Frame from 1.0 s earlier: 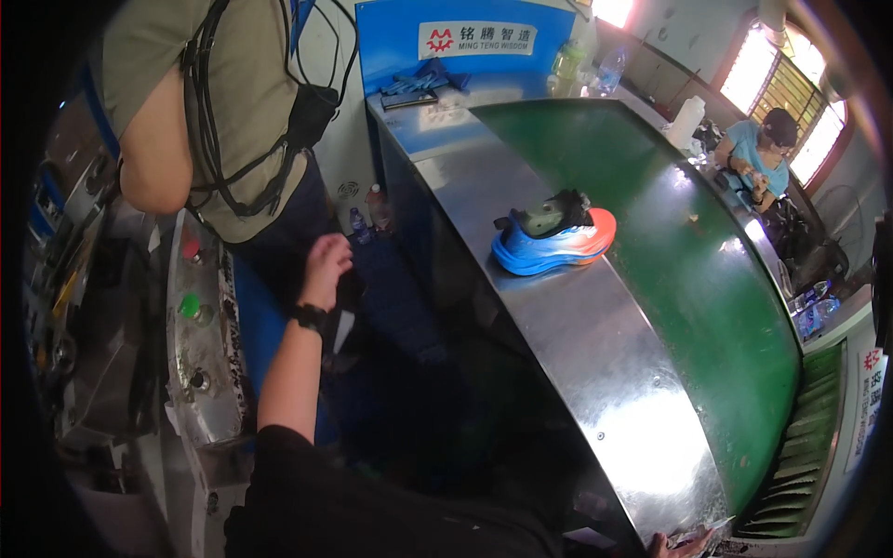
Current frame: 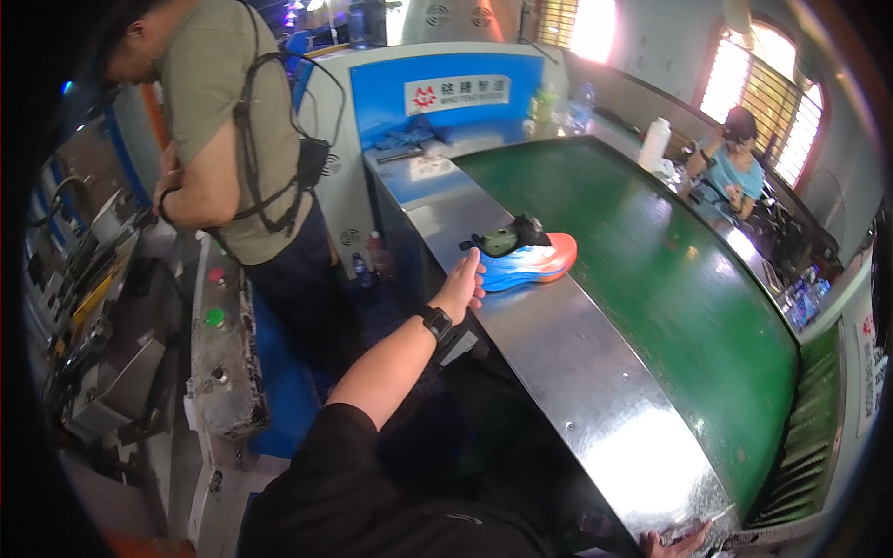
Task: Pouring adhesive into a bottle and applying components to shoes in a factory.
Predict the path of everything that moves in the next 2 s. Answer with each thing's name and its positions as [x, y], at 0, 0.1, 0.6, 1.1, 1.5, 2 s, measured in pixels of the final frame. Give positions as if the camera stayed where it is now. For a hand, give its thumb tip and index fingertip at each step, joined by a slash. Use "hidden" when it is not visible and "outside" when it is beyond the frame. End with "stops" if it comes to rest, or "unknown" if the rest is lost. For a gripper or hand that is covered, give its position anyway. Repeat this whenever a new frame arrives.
blue and orange running shoe: [520, 259] [520, 258] [520, 257] [563, 286] [639, 412] [656, 443]
left hand: [475, 249]/[482, 270] [466, 244]/[476, 266] [466, 238]/[471, 253] [575, 286]/[566, 307] [651, 451]/[627, 464] [611, 431]/[604, 441]
right hand: [650, 532]/[709, 521] [652, 532]/[709, 522] [646, 534]/[704, 525] [645, 536]/[705, 524] [637, 539]/[700, 527] [653, 553]/[708, 534]

